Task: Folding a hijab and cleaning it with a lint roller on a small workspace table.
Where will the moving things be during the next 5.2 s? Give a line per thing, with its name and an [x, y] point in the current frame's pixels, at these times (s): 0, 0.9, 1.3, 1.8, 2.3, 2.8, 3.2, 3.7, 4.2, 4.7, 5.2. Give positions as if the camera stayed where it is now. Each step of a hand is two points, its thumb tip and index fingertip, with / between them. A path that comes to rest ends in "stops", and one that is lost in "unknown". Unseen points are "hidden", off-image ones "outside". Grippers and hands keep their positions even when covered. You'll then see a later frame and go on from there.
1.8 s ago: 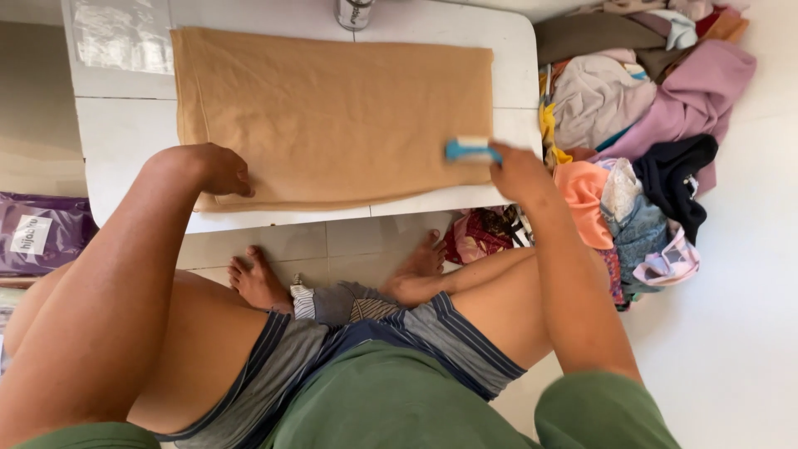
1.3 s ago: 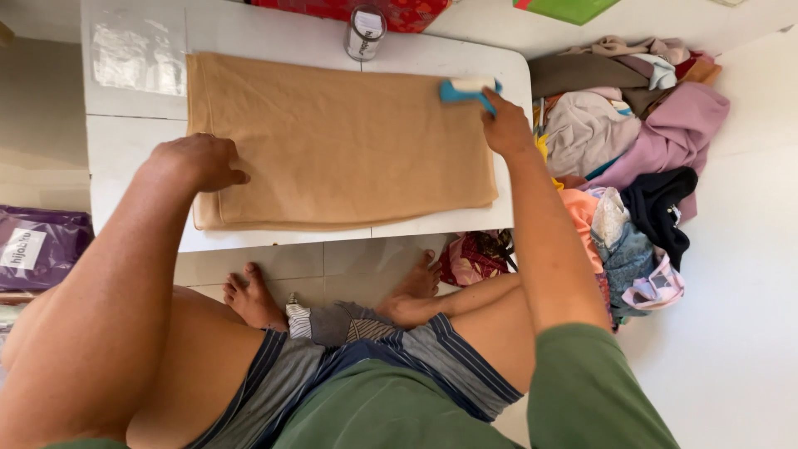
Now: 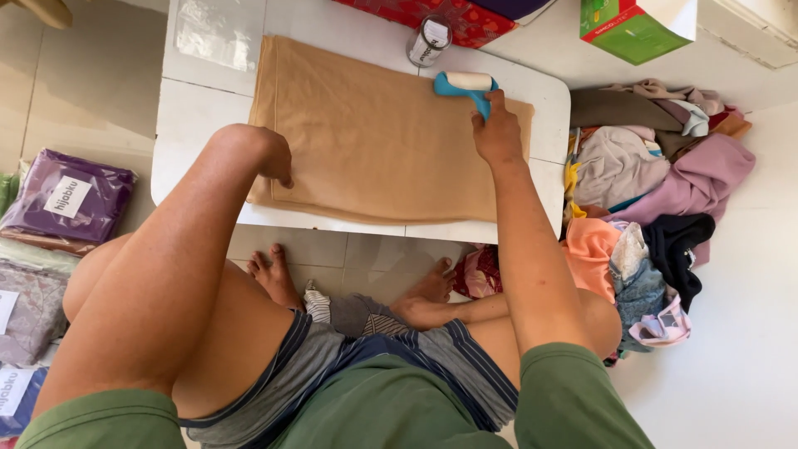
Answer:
blue lint roller: [468, 86] [477, 82] [462, 209] [431, 118] [423, 168] [451, 186] [270, 176] [441, 146] [286, 108] [419, 96] [268, 52]
left hand: [283, 190]/[269, 173] [294, 166]/[278, 147] [296, 165]/[288, 146] [298, 182]/[280, 170] [292, 166]/[286, 147] [284, 150]/[267, 141] [241, 124]/[252, 122] [238, 116]/[244, 116] [245, 110]/[250, 106] [234, 113]/[239, 115] [244, 126]/[248, 130]
right hand: [480, 114]/[487, 100] [491, 105]/[504, 93] [472, 232]/[483, 220] [432, 146]/[452, 130] [431, 201]/[443, 181] [475, 201]/[462, 179] [311, 187]/[281, 165] [464, 165]/[452, 141] [346, 125]/[320, 99] [441, 111]/[425, 84] [310, 68]/[278, 36]

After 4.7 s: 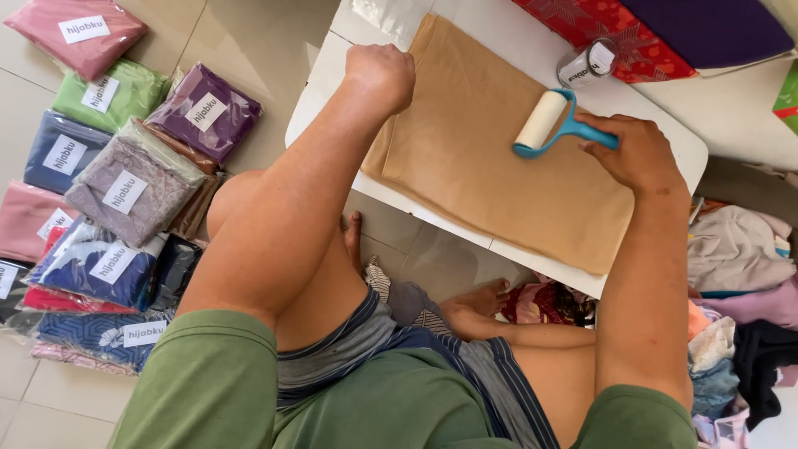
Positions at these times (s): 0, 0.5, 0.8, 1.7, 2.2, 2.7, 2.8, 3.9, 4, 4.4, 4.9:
tan hijab: [505, 157] [505, 157] [505, 157] [505, 157] [505, 157] [505, 157] [503, 169] [499, 191] [496, 192] [501, 193] [495, 188]
blue lint roller: [554, 125] [431, 39] [478, 72] outside outside outside stops
left hand: [384, 84]/[386, 87] [386, 99]/[386, 104] [381, 113]/[379, 115] [400, 97]/[407, 76] [450, 75]/[464, 48] [423, 55]/[469, 26] [423, 53]/[470, 25] [360, 146]/[375, 148] [359, 151]/[371, 158] [393, 158]/[388, 137] [395, 188]/[412, 115]
right hand: [580, 147]/[575, 116] [471, 66]/[456, 28] [523, 100]/[511, 65] outside outside [642, 177]/[649, 143] [635, 178]/[642, 145] [608, 284]/[605, 271] [603, 284]/[599, 273] [612, 257]/[620, 252] [559, 263]/[587, 211]

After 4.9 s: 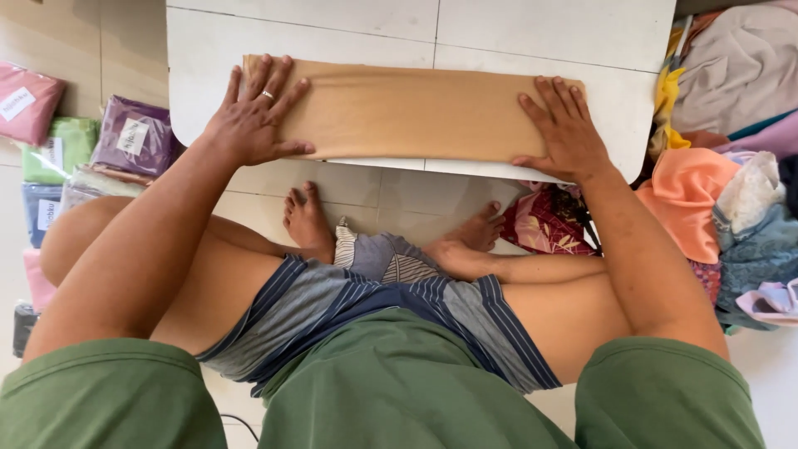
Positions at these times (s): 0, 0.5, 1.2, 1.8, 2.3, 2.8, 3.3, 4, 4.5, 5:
tan hijab: [414, 112] [419, 127] [439, 86] [432, 90] stops
blue lint roller: outside outside outside outside [552, 53] [583, 88] [583, 80] [629, 108] [593, 105] [476, 103]
left hand: [309, 152]/[299, 77] [274, 78]/[272, 69] [312, 105]/[323, 52] [356, 1]/outside [324, 74]/[333, 54] [309, 93]/[310, 71] [310, 94]/[304, 73] [308, 94]/[304, 72] [297, 117]/[308, 115] [311, 99]/[293, 92]
right hand: [510, 160]/[521, 93] [565, 103]/[567, 92] [556, 124]/[564, 84] outside [609, 58]/[605, 20] [630, 108]/[620, 75] [629, 99]/[623, 69] [671, 122]/[661, 93] [640, 117]/[622, 92] [503, 111]/[491, 86]

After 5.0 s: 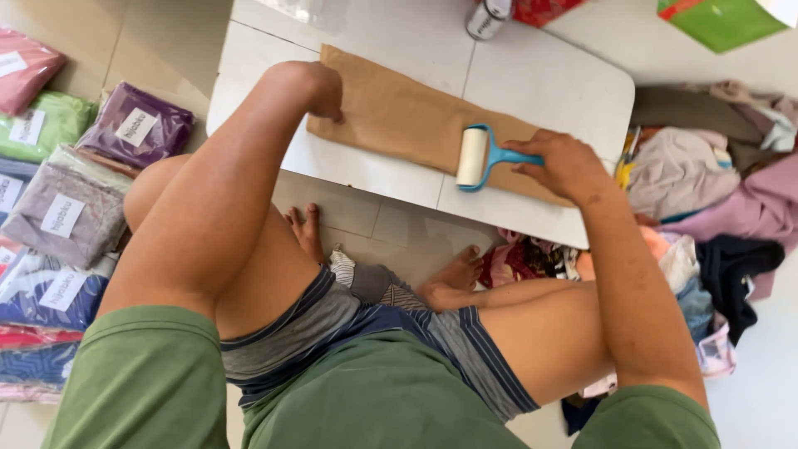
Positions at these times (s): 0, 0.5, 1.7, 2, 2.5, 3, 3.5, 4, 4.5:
blue lint roller: [483, 157] [334, 120] [358, 92] [341, 88] [501, 141] [591, 179] [572, 149] [558, 182] [551, 178]
left hand: [336, 121]/[319, 109] [337, 90]/[319, 70] [309, 69]/[309, 66] [314, 74]/[312, 59] [320, 122]/[335, 78] [326, 122]/[324, 76] [353, 131]/[348, 123] [352, 130]/[347, 121] [331, 136]/[325, 120]
right hand: [515, 171]/[506, 148] [363, 131]/[353, 108] [389, 102]/[378, 78] [376, 97]/[360, 72] [538, 153]/[524, 130] [631, 194]/[636, 187] [606, 166]/[610, 170] [601, 185]/[599, 192] [589, 200]/[574, 173]

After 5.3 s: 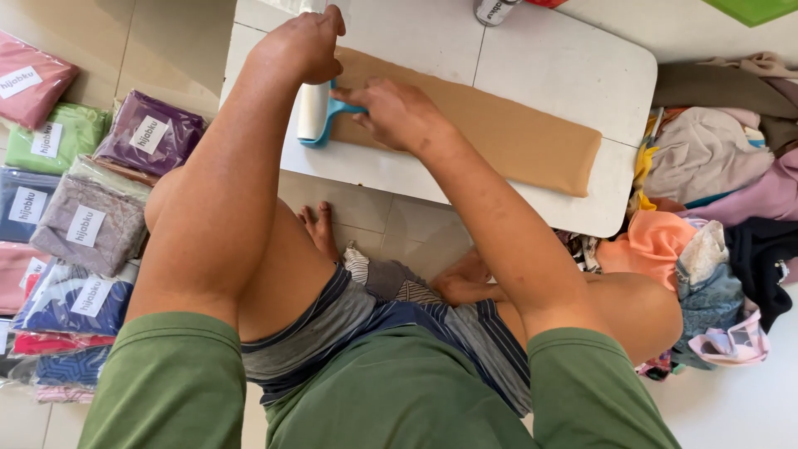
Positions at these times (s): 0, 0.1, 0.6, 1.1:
blue lint roller: [323, 110] [342, 112] [562, 162] [567, 132]
left hand: [322, 70]/[333, 33] [322, 72]/[336, 35] [321, 127]/[332, 80] [313, 105]/[303, 49]
right hand: [362, 116]/[336, 96] [382, 124]/[356, 100] [605, 180]/[583, 155] [609, 149]/[594, 123]

